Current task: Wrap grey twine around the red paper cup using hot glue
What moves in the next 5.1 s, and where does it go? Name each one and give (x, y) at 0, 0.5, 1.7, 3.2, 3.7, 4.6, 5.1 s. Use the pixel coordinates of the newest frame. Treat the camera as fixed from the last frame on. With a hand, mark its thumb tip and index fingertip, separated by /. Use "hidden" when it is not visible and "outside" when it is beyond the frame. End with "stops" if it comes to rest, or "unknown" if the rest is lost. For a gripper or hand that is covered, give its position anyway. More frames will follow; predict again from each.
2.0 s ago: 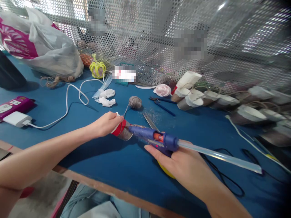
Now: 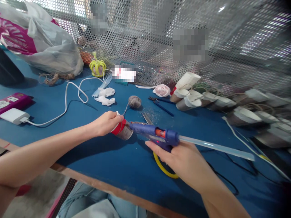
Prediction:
blue hot glue gun: (157, 134) (157, 129) (151, 143) (158, 130) (159, 130) (153, 140) (158, 128)
right hand: (152, 139)/(148, 140) (149, 135)/(147, 134) (147, 146)/(147, 149) (149, 137)/(148, 136) (149, 137)/(148, 137) (148, 142)/(149, 146) (149, 135)/(149, 136)

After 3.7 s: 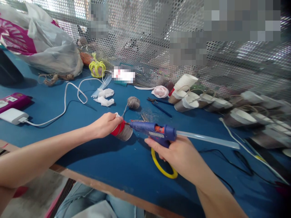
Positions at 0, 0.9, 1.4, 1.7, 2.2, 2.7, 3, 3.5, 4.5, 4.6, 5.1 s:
red paper cup wrapped in twine: (122, 130) (120, 128) (123, 130) (123, 130) (129, 131) (132, 135) (131, 138) (127, 140) (131, 145) stops
blue hot glue gun: (156, 131) (151, 140) (156, 128) (156, 127) (181, 117) (178, 121) (175, 123) stops
grey twine strand: (125, 111) (125, 111) (125, 111) (125, 111) (125, 111) (125, 111) (136, 123) (142, 127) (141, 126) (141, 126) (138, 127)
left hand: (124, 117)/(119, 128) (123, 117)/(121, 126) (124, 119)/(120, 128) (124, 119)/(120, 128) (126, 123)/(121, 133) (128, 129)/(120, 139) (129, 130)/(120, 139) (130, 124)/(124, 135) (131, 131)/(119, 142) (130, 131)/(119, 142) (130, 133)/(117, 144)
right hand: (147, 137)/(147, 137) (147, 143)/(147, 146) (147, 136)/(147, 137) (147, 134)/(153, 144) (175, 115)/(173, 122) (153, 113)/(150, 120) (133, 115)/(131, 118) (148, 112)/(149, 117) (141, 114)/(142, 121) (140, 115)/(140, 122) (137, 118)/(136, 126)

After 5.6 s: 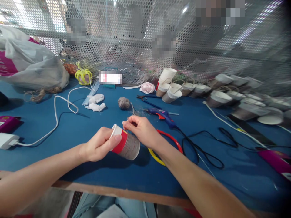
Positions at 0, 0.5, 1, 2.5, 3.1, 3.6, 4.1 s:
red paper cup wrapped in twine: (126, 144) (116, 127) (113, 125) (116, 130) (113, 131) stops
blue hot glue gun: (162, 115) (162, 115) (162, 115) hidden (146, 130) (142, 136) (141, 137)
grey twine strand: (127, 126) (124, 114) stops
left hand: (120, 136)/(110, 147) (113, 115)/(115, 123) (115, 112)/(117, 120) (115, 122)/(115, 129) (114, 120)/(111, 129) (113, 120)/(113, 128) (112, 120)/(114, 127)
right hand: (122, 121)/(126, 129) (129, 111)/(124, 118) (120, 133)/(120, 116) unknown

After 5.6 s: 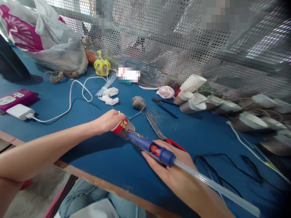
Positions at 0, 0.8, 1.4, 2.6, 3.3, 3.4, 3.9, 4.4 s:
blue hot glue gun: (153, 150) (162, 138) (164, 137) (163, 133) (157, 145) (154, 147) (148, 152) (155, 147)
right hand: (146, 151)/(146, 152) (155, 143)/(155, 150) (153, 143)/(162, 157) (153, 138)/(168, 158) (151, 148)/(151, 149) (149, 150)/(149, 151) (147, 154)/(146, 153) (148, 149)/(148, 149)

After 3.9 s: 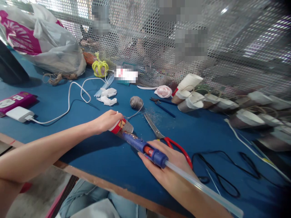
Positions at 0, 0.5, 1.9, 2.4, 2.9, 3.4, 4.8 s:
red paper cup wrapped in twine: (122, 127) (121, 127) (128, 129) (130, 134) (132, 141) (133, 145) (131, 140)
blue hot glue gun: (145, 150) (151, 145) (184, 118) (183, 121) (182, 124) stops
grey twine strand: (136, 114) (136, 114) (136, 114) (136, 114) (136, 120) (139, 122) (137, 117)
left hand: (124, 117)/(123, 125) (124, 117)/(124, 125) (127, 120)/(121, 129) (129, 126)/(122, 135) (131, 133)/(123, 141) (133, 137)/(126, 146) (133, 130)/(131, 138)
right hand: (144, 152)/(143, 151) (146, 147)/(146, 147) (177, 117)/(176, 123) (156, 114)/(153, 120) (136, 117)/(133, 117) (141, 114)/(139, 113) (164, 117)/(162, 119)

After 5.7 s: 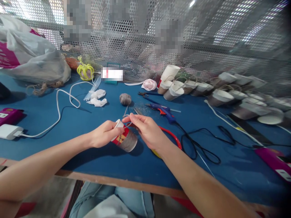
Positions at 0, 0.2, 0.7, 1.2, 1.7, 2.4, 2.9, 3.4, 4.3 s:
red paper cup wrapped in twine: (125, 138) (125, 137) (123, 132) (125, 137) (127, 136) (128, 136) (127, 137) (127, 138) (127, 127)
grey twine strand: (129, 124) (126, 122) (132, 122) (132, 124) (131, 123) (129, 122) (128, 122) (127, 123) (127, 110)
left hand: (125, 128)/(120, 137) (125, 126)/(119, 135) (122, 123)/(122, 129) (125, 129)/(124, 134) (124, 131)/(123, 138) (124, 134)/(120, 141) (125, 133)/(121, 140) (124, 130)/(125, 135) (125, 130)/(126, 135)
right hand: (129, 115)/(123, 120) (128, 122)/(123, 121) (134, 115)/(133, 119) (133, 115)/(133, 121) (129, 118)/(131, 123) (128, 121)/(129, 125) (127, 120)/(129, 125) (126, 121)/(130, 127) (131, 133)/(126, 120)

